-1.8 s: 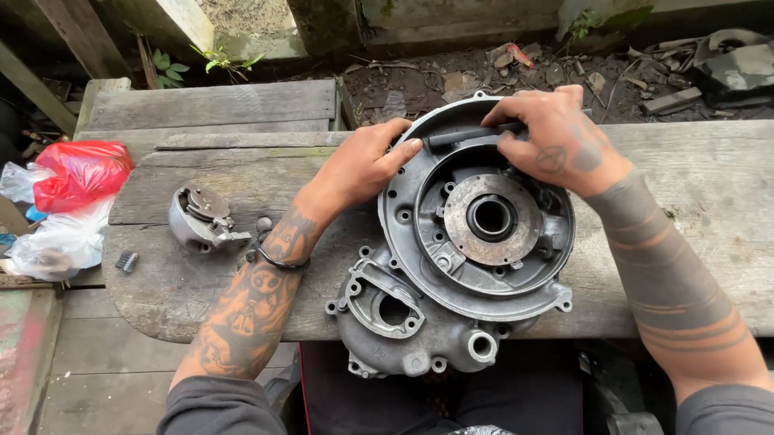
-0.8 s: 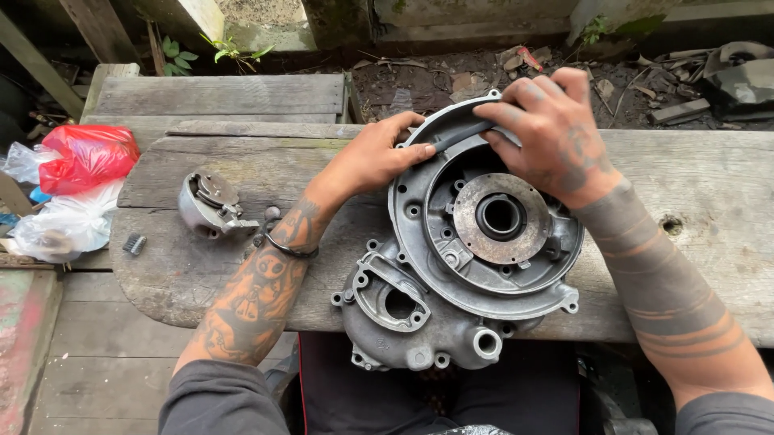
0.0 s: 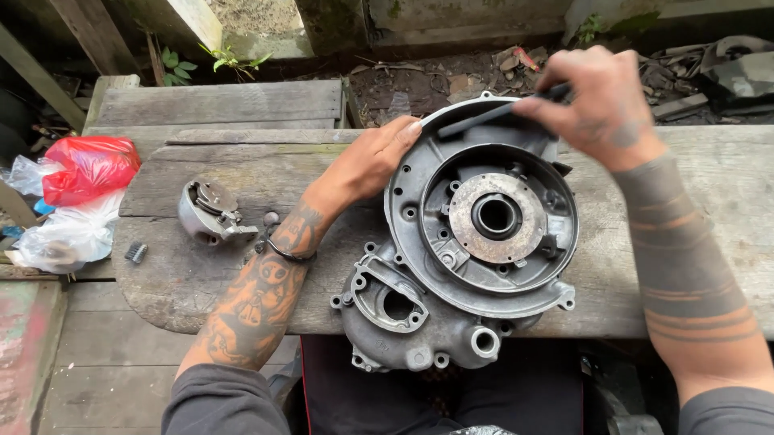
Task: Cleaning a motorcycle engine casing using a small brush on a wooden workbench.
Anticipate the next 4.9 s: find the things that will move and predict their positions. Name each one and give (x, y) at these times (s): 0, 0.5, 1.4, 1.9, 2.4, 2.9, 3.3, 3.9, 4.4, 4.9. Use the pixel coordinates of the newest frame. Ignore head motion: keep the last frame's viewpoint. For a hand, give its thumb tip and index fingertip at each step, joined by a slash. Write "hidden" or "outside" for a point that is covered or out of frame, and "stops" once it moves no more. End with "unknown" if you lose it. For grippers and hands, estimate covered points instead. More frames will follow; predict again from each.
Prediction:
small gray cleaning brush: (508, 109) (486, 119) (497, 100) (479, 113) (485, 108) (449, 168) (449, 178) (455, 204) (456, 229) (491, 260)
left hand: (417, 125)/(425, 144) (417, 121)/(417, 114) (376, 92)/(419, 115) (369, 87)/(411, 104) (367, 87)/(410, 104) (357, 84)/(405, 102) (359, 84)/(406, 102) (363, 85)/(409, 104) stops
right hand: (511, 107)/(542, 95) (489, 119)/(522, 103) (501, 94)/(548, 92) (478, 115)/(536, 114) (479, 106)/(543, 111) (447, 174)/(493, 155) (451, 184)/(493, 162) (461, 207)/(489, 180) (466, 226)/(483, 198) (503, 251)/(512, 227)

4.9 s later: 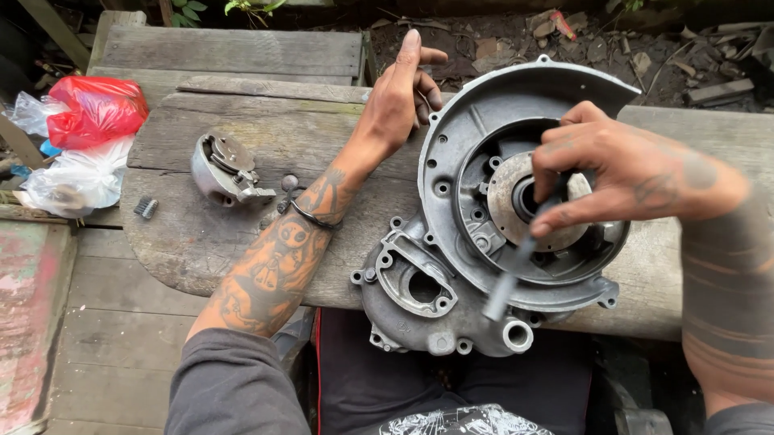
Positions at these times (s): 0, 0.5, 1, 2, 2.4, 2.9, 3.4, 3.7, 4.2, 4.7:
small gray cleaning brush: (527, 247) (517, 226) (564, 269) (526, 256) (487, 207) (480, 197) (495, 130) (497, 135) (511, 109) (502, 121)
left hand: (410, 36)/(452, 63) (413, 39)/(454, 65) (413, 73)/(438, 108) (411, 49)/(451, 65) (406, 41)/(453, 64) (401, 34)/(450, 60) (403, 35)/(451, 63) (408, 35)/(454, 62) (413, 40)/(452, 61) (407, 38)/(453, 64)
right hand: (543, 238)/(554, 213) (536, 231)/(539, 203) (590, 277)/(578, 236) (543, 257)/(550, 227) (503, 213)/(516, 181) (497, 200)/(513, 173) (506, 135)/(541, 115) (507, 140)/(536, 124) (524, 111)/(563, 103) (510, 124)/(547, 114)

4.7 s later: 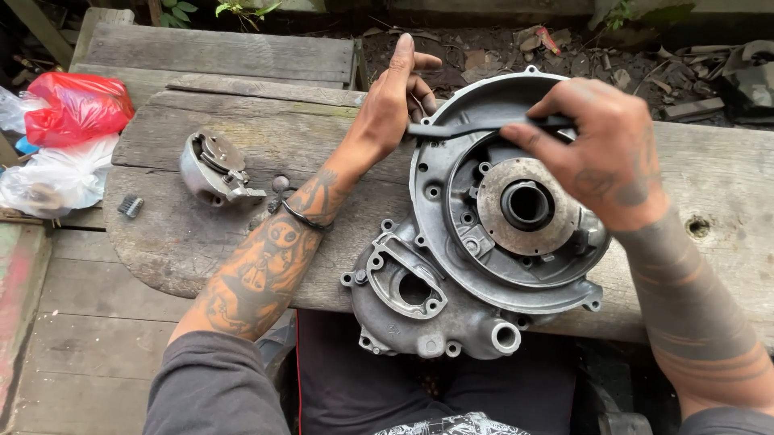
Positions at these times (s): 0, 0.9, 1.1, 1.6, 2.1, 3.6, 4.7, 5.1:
small gray cleaning brush: (493, 126) (562, 71) (504, 113) (549, 81) (620, 70) (673, 79) (627, 56) (587, 61)
left hand: (402, 41)/(447, 69) (389, 30)/(438, 62) (391, 32)/(438, 62) (394, 36)/(444, 69) (398, 37)/(445, 71) (407, 41)/(446, 70) stops
right hand: (501, 129)/(537, 120) (569, 68)/(607, 79) (515, 114)/(550, 116) (552, 86)/(600, 95) (636, 64)/(673, 74) (683, 81)/(720, 79) (637, 53)/(668, 56) (595, 67)/(627, 64)

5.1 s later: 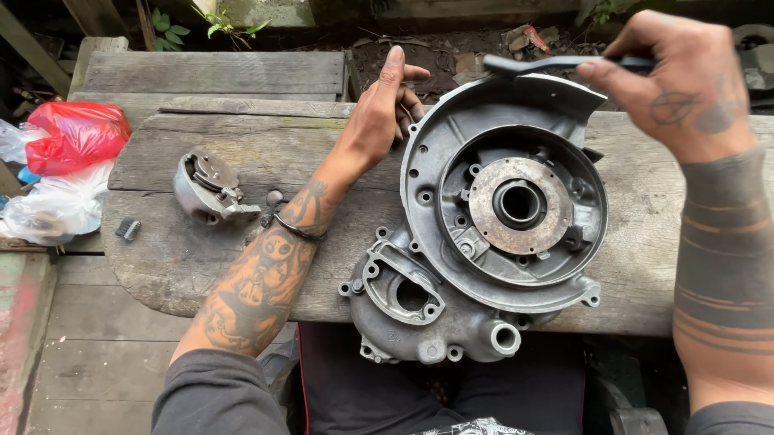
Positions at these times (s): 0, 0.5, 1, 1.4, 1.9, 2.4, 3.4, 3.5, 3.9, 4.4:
small gray cleaning brush: (571, 60) (548, 72) (510, 91) (491, 115) (472, 213) (494, 241) (459, 205) (456, 205) (489, 124) (509, 133)
left hand: (394, 52)/(434, 79) (387, 51)/(431, 74) (379, 49)/(430, 70) (374, 49)/(432, 68) (377, 50)/(435, 70) (383, 53)/(438, 73) stops
right hand: (579, 66)/(610, 61) (561, 74)/(591, 71) (517, 93)/(558, 89) (500, 119)/(538, 109) (488, 216)/(502, 189) (517, 238)/(518, 211) (474, 206)/(485, 187) (473, 206)/(482, 186) (501, 131)/(519, 112) (520, 138)/(539, 119)

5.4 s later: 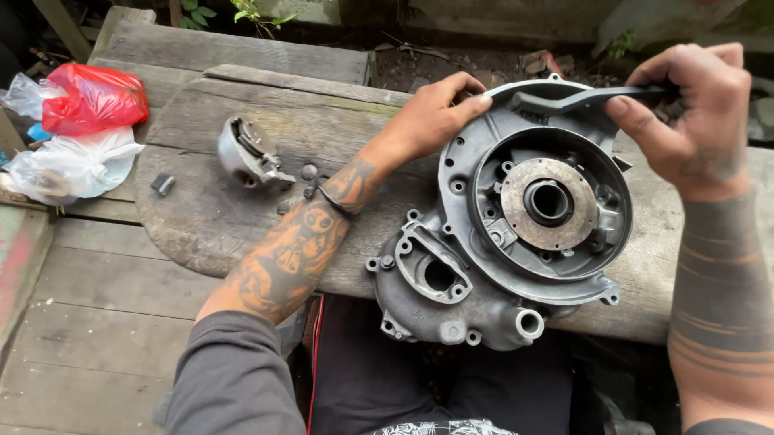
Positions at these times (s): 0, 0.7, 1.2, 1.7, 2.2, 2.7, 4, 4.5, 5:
small gray cleaning brush: (599, 94) (752, 228) (724, 220) (720, 242) (662, 259) (595, 325) (588, 341) (595, 348) (597, 341)
large gray metal engine casing: (518, 224) (512, 219) (528, 220) (504, 203) stops
left hand: (488, 99)/(484, 100) (474, 107)/(481, 89) (456, 130)/(460, 110) (410, 125)/(412, 110) (440, 203)/(408, 155) (445, 332)/(436, 288) stops
right hand: (611, 104)/(635, 91) (757, 242)/(738, 250) (728, 241)/(706, 261) (727, 259)/(701, 272) (674, 274)/(669, 279) (609, 330)/(637, 335) (600, 350)/(636, 353) (597, 355)/(628, 362) (616, 361)/(647, 368)

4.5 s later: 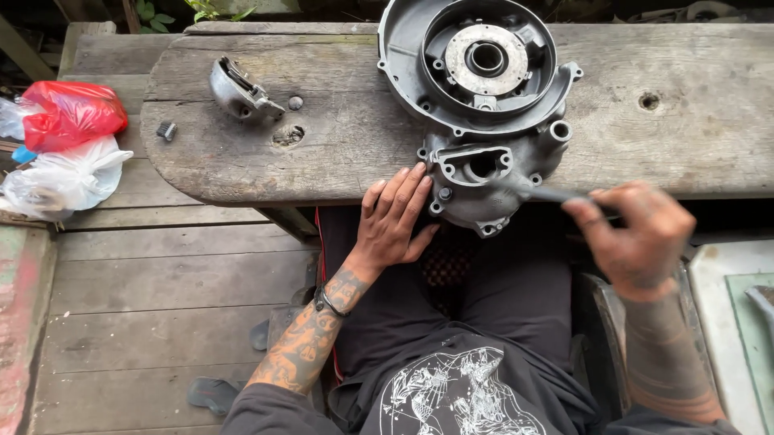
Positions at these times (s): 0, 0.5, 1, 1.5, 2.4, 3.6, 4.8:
small gray cleaning brush: (566, 197) (565, 188) (537, 215) (645, 134) (639, 147) (595, 173) (590, 172)
left hand: (438, 222)/(428, 180) (439, 221)/(428, 180) (438, 223)/(427, 182) (479, 234)/(476, 187) (488, 230)/(490, 186) (431, 209)/(428, 175) (429, 206)/(429, 174)
right hand: (568, 201)/(594, 201) (582, 197)/(609, 199) (549, 223)/(575, 215) (668, 141)/(667, 155) (660, 149)/(659, 164) (606, 173)/(623, 176) (607, 175)/(618, 177)

